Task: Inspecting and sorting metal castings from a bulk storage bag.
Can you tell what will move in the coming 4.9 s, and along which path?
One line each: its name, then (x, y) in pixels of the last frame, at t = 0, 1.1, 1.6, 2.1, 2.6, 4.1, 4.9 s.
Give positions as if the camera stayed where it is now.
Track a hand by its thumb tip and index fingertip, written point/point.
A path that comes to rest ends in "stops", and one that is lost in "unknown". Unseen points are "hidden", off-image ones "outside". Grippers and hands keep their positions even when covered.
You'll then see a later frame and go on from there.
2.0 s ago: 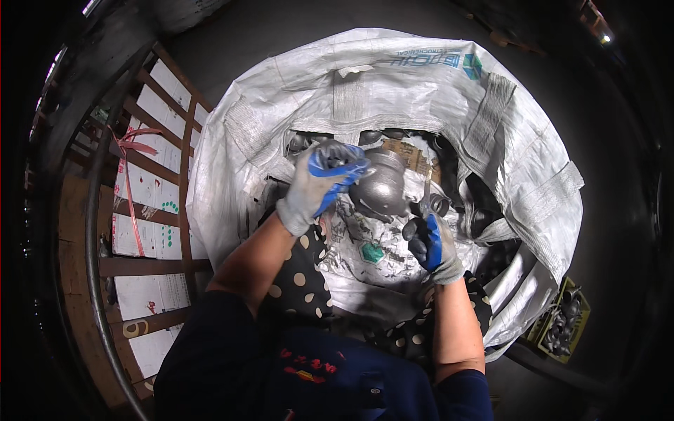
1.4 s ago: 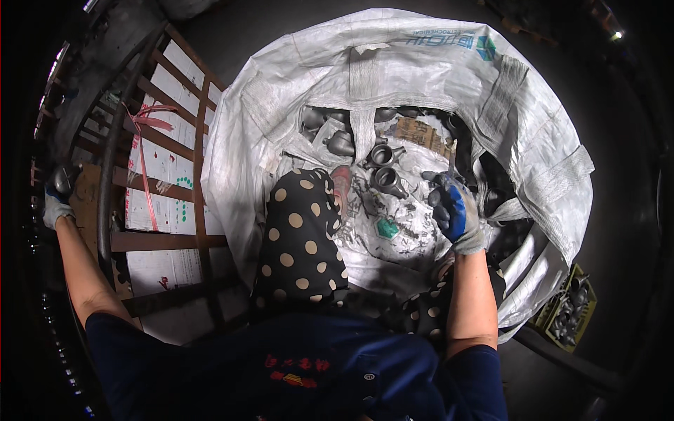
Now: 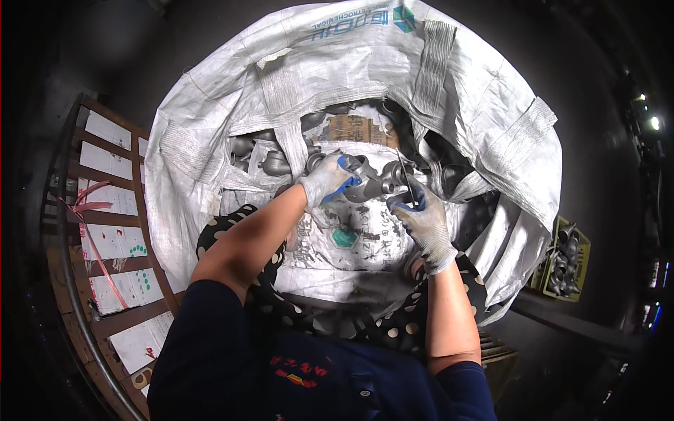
grey metal casting: (361, 181) (372, 158) (354, 175) (337, 168) (339, 169) (339, 177) (347, 195)
small scraping knife: (406, 181) (430, 168) (418, 166) (409, 175) (399, 201) (388, 190) (400, 183)
left hand: (359, 170)/(361, 174) (336, 145)/(346, 131) (347, 195)/(360, 145) (351, 193)/(334, 133) (354, 200)/(332, 134) (355, 210)/(341, 136) (358, 228)/(361, 152)
right hand: (391, 204)/(402, 183) (419, 184)/(416, 188) (412, 192)/(403, 182) (413, 208)/(409, 183) (399, 227)/(399, 201) (408, 224)/(399, 198) (377, 217)/(384, 194)

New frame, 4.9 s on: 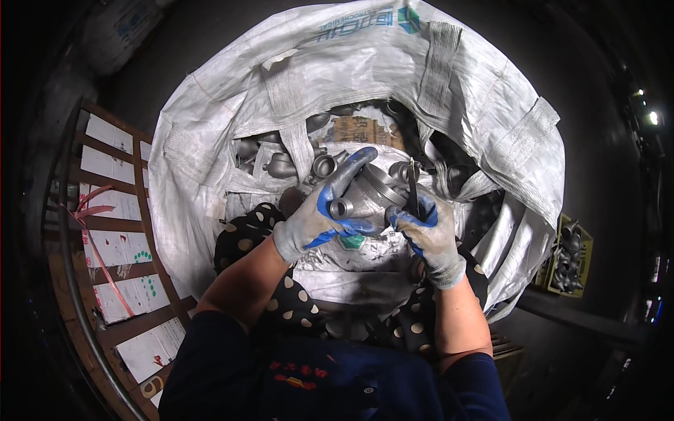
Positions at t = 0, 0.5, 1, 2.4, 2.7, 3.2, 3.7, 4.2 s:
grey metal casting: (369, 198) (367, 192) (374, 186) (359, 197) (356, 205) (355, 208) (361, 209) (369, 211)
small scraping knife: (412, 184) (418, 181) (429, 176) (394, 192) (386, 208) (379, 215) (379, 217) (424, 187)
left hand: (376, 230)/(374, 154) (373, 222)/(364, 148) (363, 194)/(357, 149) (326, 200)/(343, 185) (302, 221)/(342, 189) (291, 227)/(340, 189) (323, 224)/(345, 189) (339, 197)/(360, 191)
right hand: (391, 219)/(396, 195) (391, 208)/(392, 185) (420, 182)/(406, 175) (408, 224)/(403, 194) (400, 234)/(393, 206) (405, 240)/(390, 216) (408, 238)/(394, 215) (415, 209)/(415, 185)

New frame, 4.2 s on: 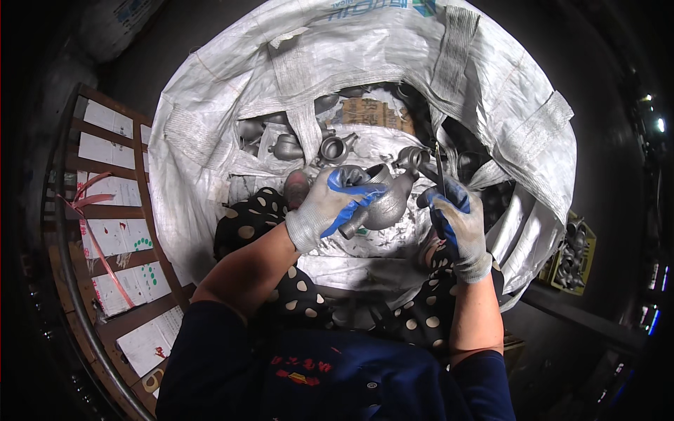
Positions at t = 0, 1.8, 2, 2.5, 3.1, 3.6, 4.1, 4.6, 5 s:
grey metal casting: (382, 198) (371, 153) (371, 154) (376, 156) (375, 158) (378, 158) stops
small scraping knife: (439, 174) (387, 186) (387, 186) (386, 188) (382, 189) (385, 192) stops
left hand: (351, 182)/(373, 176) (353, 181)/(367, 170) (340, 169)/(367, 169) (358, 186)/(368, 170) (338, 168)/(366, 173) (363, 195)/(375, 183) (342, 178)/(361, 173) (332, 167)/(359, 169) (351, 176)/(364, 165)
right hand: (430, 197)/(429, 172) (398, 224)/(397, 190) (400, 225)/(395, 190) (401, 226)/(395, 199) (397, 225)/(393, 199) (401, 217)/(399, 198) stops

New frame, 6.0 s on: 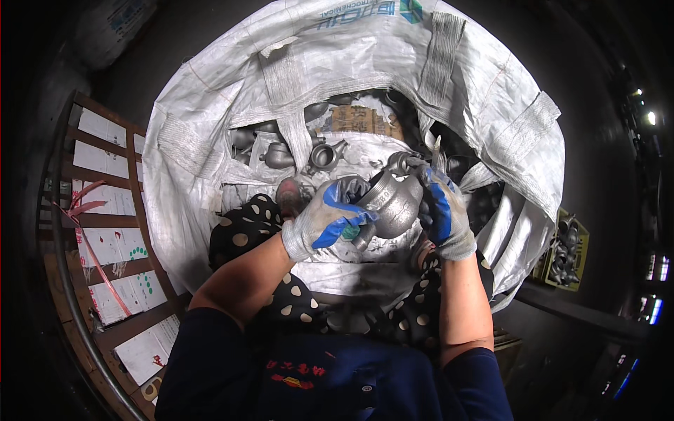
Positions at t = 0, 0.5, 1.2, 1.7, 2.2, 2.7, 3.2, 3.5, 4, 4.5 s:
grey metal casting: (391, 203) (391, 199) (388, 197) (382, 197) (397, 186) (401, 176) (393, 174) (382, 172) (376, 174) (367, 171)
small scraping knife: (436, 161) (442, 165) (442, 163) (442, 166) (452, 165) (460, 169) (454, 171) (451, 165) (452, 163) (424, 163)
left hand: (358, 217)/(369, 196) (357, 186)/(374, 177) (361, 193)/(373, 160) (360, 165)/(370, 160) (387, 213)/(395, 157) (357, 186)/(357, 162) (367, 195)/(368, 152) (330, 152)/(337, 137) (334, 151)/(343, 151) (324, 168)/(333, 145)
right hand: (429, 172)/(414, 167) (429, 170)/(415, 170) (428, 169)/(411, 165) (428, 173)/(411, 171) (441, 171)/(426, 169) (444, 170)/(433, 169) (438, 168)/(427, 170) (438, 171)/(426, 170) (434, 163)/(420, 176) (414, 171)/(399, 184)

